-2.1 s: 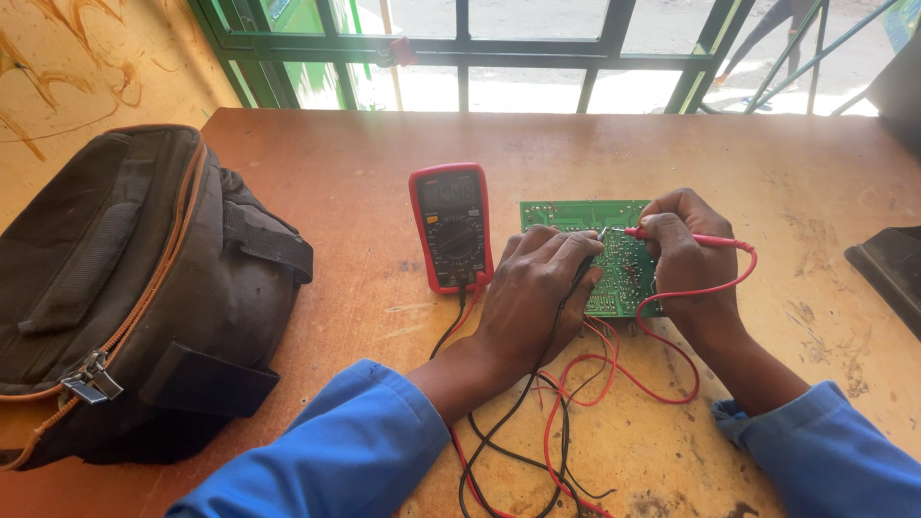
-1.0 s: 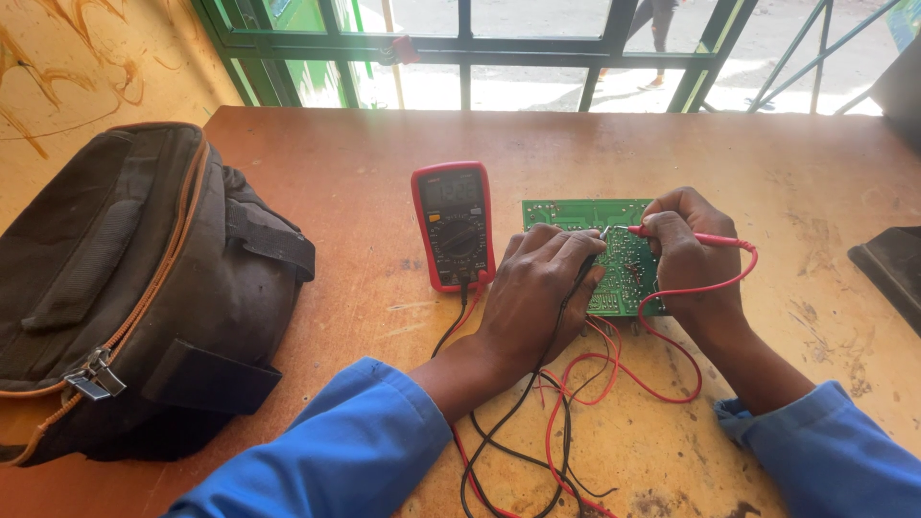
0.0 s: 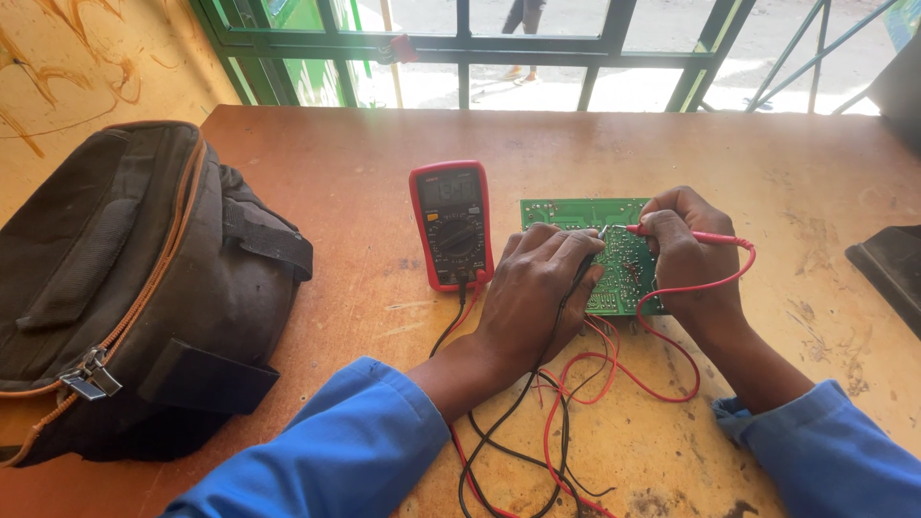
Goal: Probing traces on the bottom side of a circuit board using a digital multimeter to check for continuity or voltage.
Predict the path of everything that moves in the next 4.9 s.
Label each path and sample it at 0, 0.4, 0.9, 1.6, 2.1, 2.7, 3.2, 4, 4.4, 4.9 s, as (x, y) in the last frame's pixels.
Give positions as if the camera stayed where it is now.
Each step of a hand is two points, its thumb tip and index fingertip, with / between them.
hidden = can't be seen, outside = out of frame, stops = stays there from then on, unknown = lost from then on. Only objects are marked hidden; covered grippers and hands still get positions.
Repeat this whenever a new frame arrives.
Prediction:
red multimeter probe: (688, 235) (716, 222) (719, 219) (712, 228) (699, 228) (698, 228) (698, 226) (690, 228) stops
black multimeter probe: (584, 266) (592, 265) (620, 264) (597, 258) (595, 257) stops
left hand: (599, 264)/(602, 246) (610, 264)/(610, 248) (640, 269)/(633, 248) (615, 260)/(611, 231) stops
right hand: (653, 220)/(635, 223) (696, 197)/(655, 221) (685, 204)/(661, 223) (688, 197)/(655, 215) (672, 194)/(644, 218) (667, 195)/(642, 218) (668, 195)/(642, 219) (660, 186)/(635, 220) stops

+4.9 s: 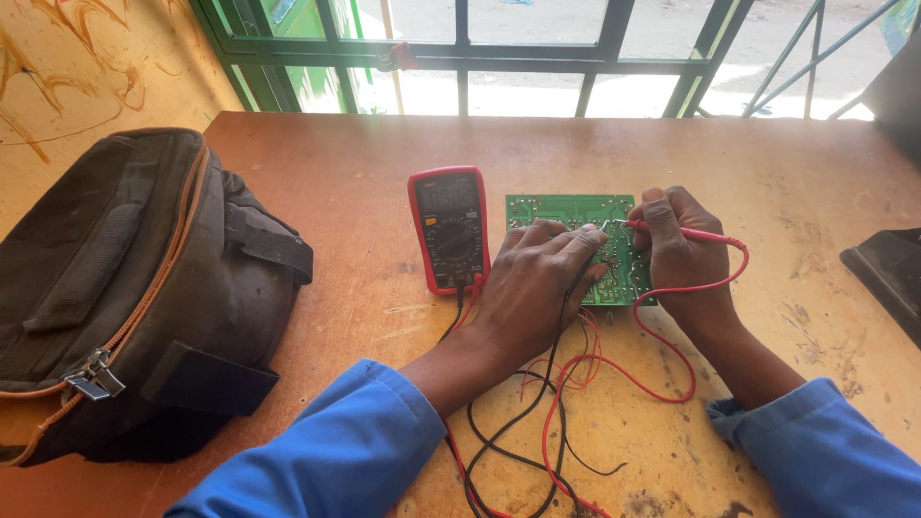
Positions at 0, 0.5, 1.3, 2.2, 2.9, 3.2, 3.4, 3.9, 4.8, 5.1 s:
red multimeter probe: (684, 232) (703, 227) (704, 229) (698, 233) stops
black multimeter probe: (583, 263) (584, 261) (608, 263) (609, 265) (609, 265) (609, 264) (608, 264) (609, 264) (608, 264) (599, 266)
left hand: (603, 264)/(603, 238) (603, 265)/(603, 237) (629, 263)/(629, 233) (625, 262)/(629, 235) (626, 261)/(626, 238) stops
right hand: (651, 192)/(630, 225) (687, 182)/(655, 213) (677, 201)/(652, 219) (662, 203)/(648, 218) (659, 207)/(647, 215) (665, 203)/(649, 218) (664, 204)/(648, 220) (663, 197)/(646, 220) (664, 194)/(644, 222) (667, 186)/(648, 224)

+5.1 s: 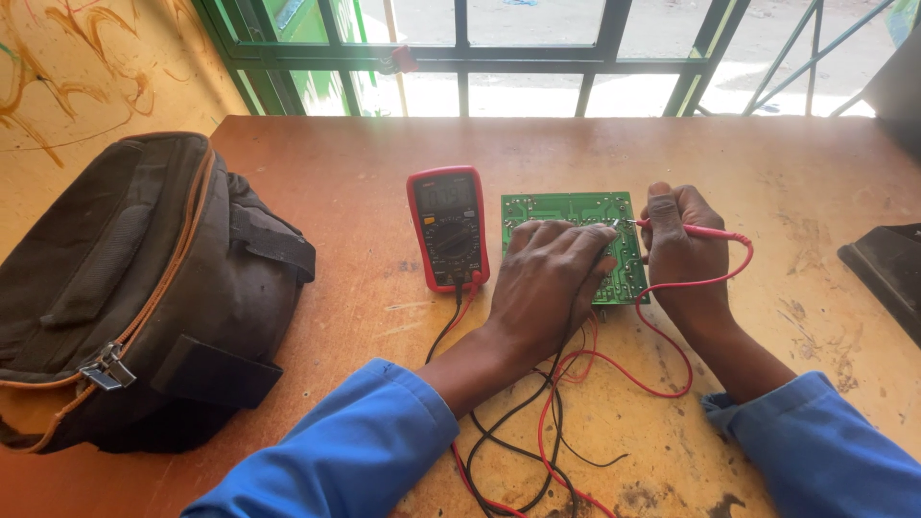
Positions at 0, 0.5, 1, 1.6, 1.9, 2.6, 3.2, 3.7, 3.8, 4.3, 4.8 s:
red multimeter probe: (688, 230) (656, 225) (641, 231) stops
black multimeter probe: (593, 263) (543, 262) stops
left hand: (613, 259)/(613, 233) (560, 259)/(561, 232) stops
right hand: (660, 185)/(643, 222) (601, 214)/(612, 199) (595, 225)/(594, 214) stops

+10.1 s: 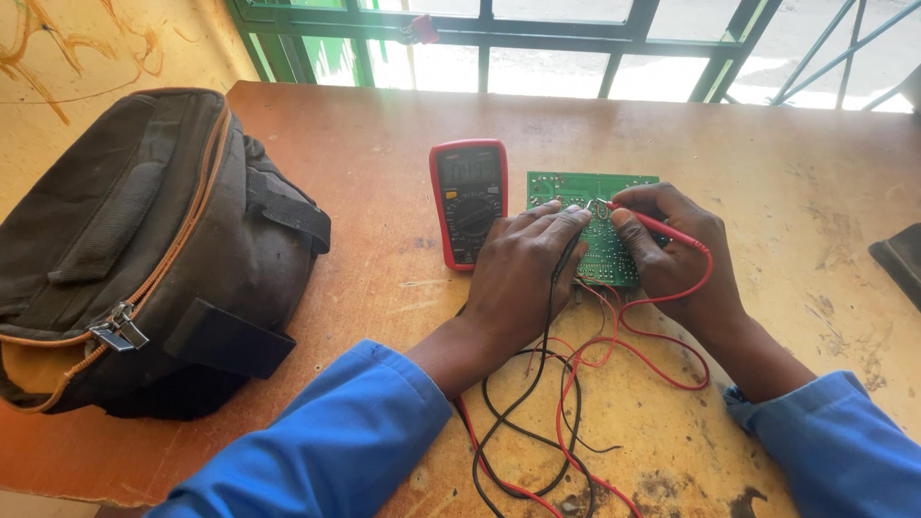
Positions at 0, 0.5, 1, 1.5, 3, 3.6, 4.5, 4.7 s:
left hand: (585, 241)/(591, 213) (583, 241)/(590, 212) (584, 241)/(590, 211) (584, 240)/(592, 212) (575, 233)/(579, 205) stops

